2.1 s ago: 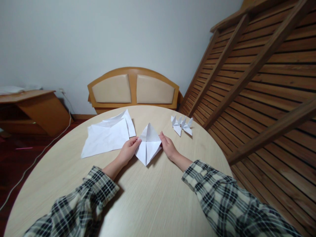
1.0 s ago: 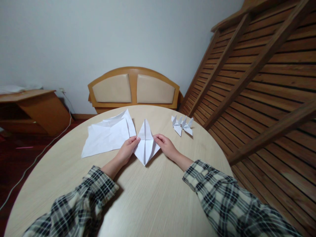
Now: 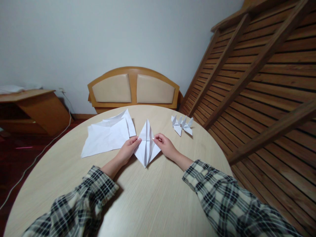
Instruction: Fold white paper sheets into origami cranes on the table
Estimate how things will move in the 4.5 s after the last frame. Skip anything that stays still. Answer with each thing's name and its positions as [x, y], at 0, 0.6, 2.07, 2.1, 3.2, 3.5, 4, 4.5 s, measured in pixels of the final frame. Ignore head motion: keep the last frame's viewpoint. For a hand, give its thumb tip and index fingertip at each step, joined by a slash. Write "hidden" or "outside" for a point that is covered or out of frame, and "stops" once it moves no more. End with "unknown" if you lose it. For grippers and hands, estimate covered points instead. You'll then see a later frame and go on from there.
partly folded white origami paper: [147, 145] [147, 146] [147, 146] [147, 146] [151, 153] stops
left hand: [143, 140]/[145, 141] [145, 141]/[146, 141] [143, 142]/[142, 140] [143, 142]/[143, 140] [148, 151]/[151, 142] [148, 150]/[147, 143] stops
right hand: [153, 139]/[154, 141] [152, 142]/[154, 138] [151, 145]/[148, 141] [151, 145]/[148, 141] [156, 138]/[151, 140] [156, 137]/[151, 138] [157, 136]/[153, 134] [160, 134]/[158, 127]

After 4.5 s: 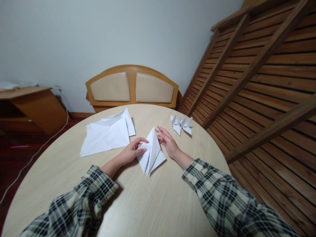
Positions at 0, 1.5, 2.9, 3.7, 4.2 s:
partly folded white origami paper: [151, 152] [146, 140] [149, 138] [147, 135] [145, 135]
left hand: [148, 150]/[147, 144] [143, 142]/[141, 135] [144, 146]/[146, 133] [146, 146]/[148, 138] [141, 143]/[143, 137]
right hand: [159, 133]/[157, 127] [150, 146]/[151, 132] [151, 143]/[153, 138] [150, 145]/[148, 137] [149, 146]/[147, 144]

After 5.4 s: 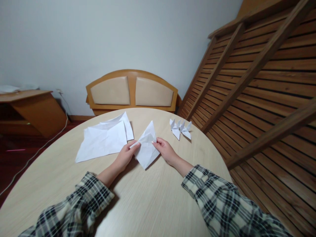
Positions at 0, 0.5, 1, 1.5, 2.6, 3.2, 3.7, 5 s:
partly folded white origami paper: [147, 146] [145, 152] [144, 150] [142, 148] [139, 144] [141, 146] [141, 147] [141, 150]
right hand: [151, 143]/[151, 145] [149, 147]/[147, 149] [149, 147]/[148, 150] [151, 145]/[148, 145] [154, 145]/[150, 141] [153, 146]/[149, 145] [152, 147]/[149, 145] [150, 160]/[145, 158]

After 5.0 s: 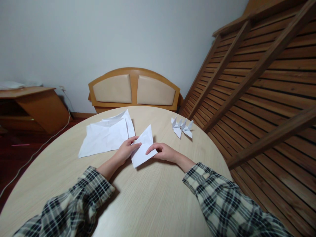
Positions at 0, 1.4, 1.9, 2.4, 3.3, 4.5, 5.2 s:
partly folded white origami paper: [143, 147] [146, 140] [147, 140] [147, 140] [147, 139] [146, 145] [151, 149]
left hand: [142, 144]/[142, 139] [145, 152]/[146, 146] [146, 156]/[148, 149] [145, 155]/[148, 149] [148, 154]/[148, 148] unknown
right hand: [151, 157]/[146, 155] [149, 146]/[149, 148] [151, 143]/[152, 143] [152, 143]/[154, 140] [154, 140]/[155, 139] [153, 143]/[152, 141] [154, 142]/[152, 141]

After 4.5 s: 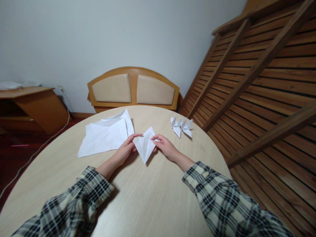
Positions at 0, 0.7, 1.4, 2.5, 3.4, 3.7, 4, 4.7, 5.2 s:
partly folded white origami paper: [145, 144] [150, 148] [151, 148] [147, 148] [146, 148] [146, 148] [146, 147] [146, 145] [147, 144]
right hand: [152, 142]/[151, 140] [153, 142]/[152, 140] [153, 142]/[151, 141] [149, 149]/[148, 144] [149, 150]/[144, 146] [149, 149]/[144, 146] [149, 149]/[145, 142] [149, 149]/[146, 141] [150, 146]/[148, 138]

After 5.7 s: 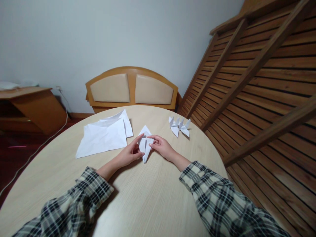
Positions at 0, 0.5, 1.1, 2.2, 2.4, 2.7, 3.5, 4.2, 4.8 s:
partly folded white origami paper: [146, 144] [146, 143] [146, 143] [146, 143] [146, 144] [146, 145] [142, 145] [139, 143] [140, 144]
left hand: [144, 153]/[144, 135] [144, 151]/[144, 135] [144, 157]/[146, 139] [145, 156]/[142, 135] [143, 149]/[142, 135] [143, 145]/[141, 141] [134, 145]/[138, 143] [131, 143]/[133, 140] [131, 143]/[134, 140]
right hand: [148, 146]/[147, 138] [149, 144]/[148, 137] [149, 143]/[149, 136] [149, 143]/[149, 136] [149, 144]/[149, 137] [148, 145]/[149, 141] [150, 143]/[151, 145] [148, 146]/[146, 142] [147, 145]/[147, 142]

